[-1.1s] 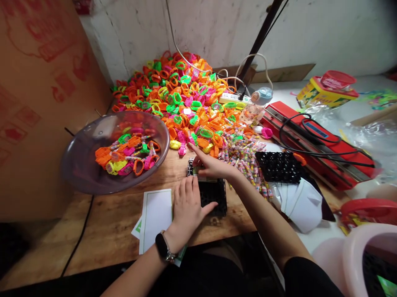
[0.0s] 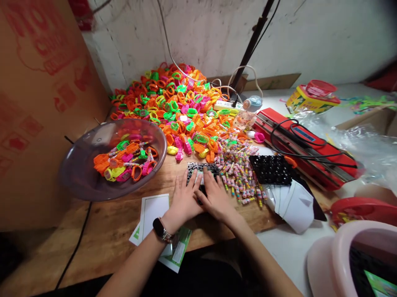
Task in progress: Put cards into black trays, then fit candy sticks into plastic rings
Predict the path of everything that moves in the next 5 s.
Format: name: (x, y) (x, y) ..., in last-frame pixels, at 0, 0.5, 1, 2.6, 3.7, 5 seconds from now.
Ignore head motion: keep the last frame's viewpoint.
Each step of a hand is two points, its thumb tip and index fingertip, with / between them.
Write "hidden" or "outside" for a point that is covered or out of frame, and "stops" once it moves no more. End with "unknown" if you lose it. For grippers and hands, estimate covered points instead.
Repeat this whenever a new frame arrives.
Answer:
white sticker backing sheet: (153, 216) (153, 216) (152, 227) (304, 211) stops
sheet of green labels: (174, 247) (174, 247) (174, 247) (155, 223) (195, 222) (155, 227)
black perforated tray: (271, 169) (271, 164) (299, 152) (204, 190) stops
left hand: (208, 203)/(202, 176) (192, 193)/(176, 173) (147, 205)/(133, 195) unknown
right hand: (200, 186)/(208, 163) (255, 163)/(281, 151) (302, 160)/(311, 145) (197, 241)/(186, 225) (203, 229)/(197, 233) (214, 192)/(226, 168)

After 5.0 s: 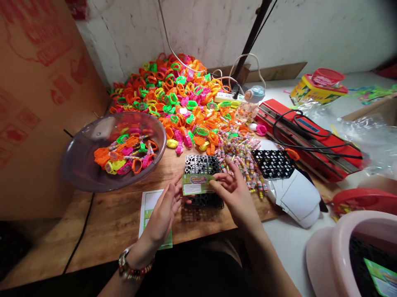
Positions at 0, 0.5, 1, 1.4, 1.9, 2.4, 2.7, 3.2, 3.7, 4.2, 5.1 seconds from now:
sheet of green labels: (155, 218) (155, 218) (155, 218) (155, 218) (150, 217) (149, 216) (166, 209) (163, 206) (156, 221) (153, 218) (148, 216)
black perforated tray: (274, 163) (274, 163) (274, 163) (274, 163) (276, 151) (203, 184) stops
green label card: (198, 184) (201, 165) (201, 168) (200, 168) (200, 168) hidden hidden hidden hidden hidden hidden
green label card: hidden hidden hidden hidden (150, 213) (152, 208) (167, 208) (184, 190) (196, 177) (205, 167) (197, 168)
green label card: hidden hidden hidden hidden (153, 232) (156, 232) (167, 232) (164, 235) (161, 238) (158, 241) (149, 237)
left hand: (173, 181)/(182, 173) (190, 174)/(188, 161) (205, 188)/(194, 167) (198, 185)/(187, 166) (144, 218)/(135, 212) (143, 211)/(140, 204) (156, 203)/(157, 200) (152, 210)/(153, 227) (144, 213)/(144, 227) (161, 197)/(155, 192) (198, 187)/(190, 169)
right hand: (212, 182)/(225, 159) (210, 164)/(224, 146) (209, 165)/(222, 142) (233, 165)/(252, 154) (278, 163)/(284, 152) (210, 157)/(204, 146) (186, 197)/(174, 179) (164, 231)/(147, 216) (161, 258)/(133, 239) (201, 165)/(188, 135) (196, 161)/(184, 138)

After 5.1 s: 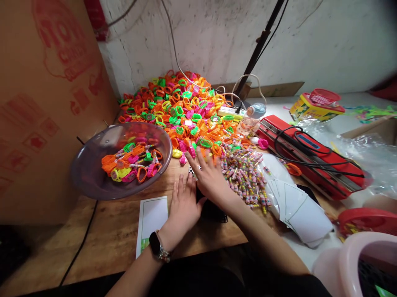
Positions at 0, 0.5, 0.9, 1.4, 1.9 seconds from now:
sheet of green labels: (152, 224) (152, 224) (159, 230) (151, 220) (154, 223)
green label card: (146, 245) (146, 245) (146, 245) (146, 245) (155, 245)
left hand: (202, 199)/(195, 179) (206, 199)/(204, 177) (165, 204)/(155, 192) (152, 214)/(143, 200) (147, 228)/(145, 218)
right hand: (202, 172)/(191, 149) (220, 193)/(229, 175) (211, 188)/(217, 167) (295, 182)/(309, 174) (284, 178)/(293, 166)

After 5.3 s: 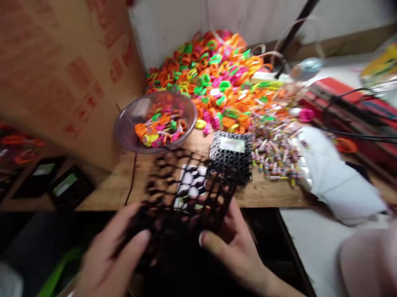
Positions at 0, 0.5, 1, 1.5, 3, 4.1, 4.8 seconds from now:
sheet of green labels: (191, 188) (190, 185) (189, 163) (194, 170) (179, 170) stops
stack of black trays: (232, 162) (232, 162) (232, 162) (232, 162) (232, 162) (232, 162) (230, 151)
black perforated tray: (183, 210) (229, 151) (232, 153) (232, 153) (232, 153) (232, 153) (230, 149)
green label card: (186, 203) (186, 203) (195, 170) hidden (233, 137) (232, 141) (228, 139)
right hand: (210, 222)/(227, 175) (237, 145)/(261, 128) (202, 186)/(196, 165) (196, 185)/(188, 164) (229, 133)/(221, 103) (234, 140)/(241, 117) (242, 148)/(245, 139)

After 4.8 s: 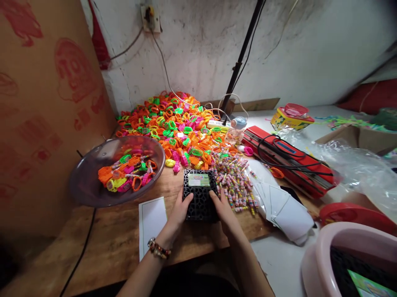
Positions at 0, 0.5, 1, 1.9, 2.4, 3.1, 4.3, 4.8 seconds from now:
stack of black trays: (200, 196) (210, 211) hidden outside outside outside hidden hidden
black perforated tray: (200, 193) (211, 208) hidden outside outside outside hidden hidden
green label card: (198, 180) (207, 194) hidden outside outside outside hidden hidden
left hand: (191, 193)/(190, 183) (198, 211)/(179, 184) unknown
right hand: (210, 191)/(213, 180) (213, 206)/(221, 180) unknown

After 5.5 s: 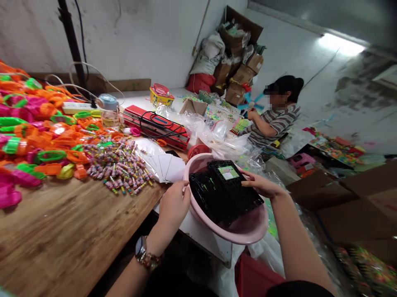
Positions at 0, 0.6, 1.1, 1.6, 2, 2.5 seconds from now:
stack of black trays: (234, 188) (252, 182) (242, 188) (238, 203) stops
black perforated tray: (236, 186) (253, 180) (240, 184) (243, 184) (245, 184) (242, 185)
green label card: (228, 172) (248, 166) (230, 172) (231, 176) stops
left hand: (186, 188)/(190, 182) (240, 219)/(235, 197) (217, 205)/(212, 192) (215, 207)/(211, 187) stops
right hand: (240, 184)/(232, 170) (259, 178)/(251, 171) (243, 178)/(241, 171) unknown

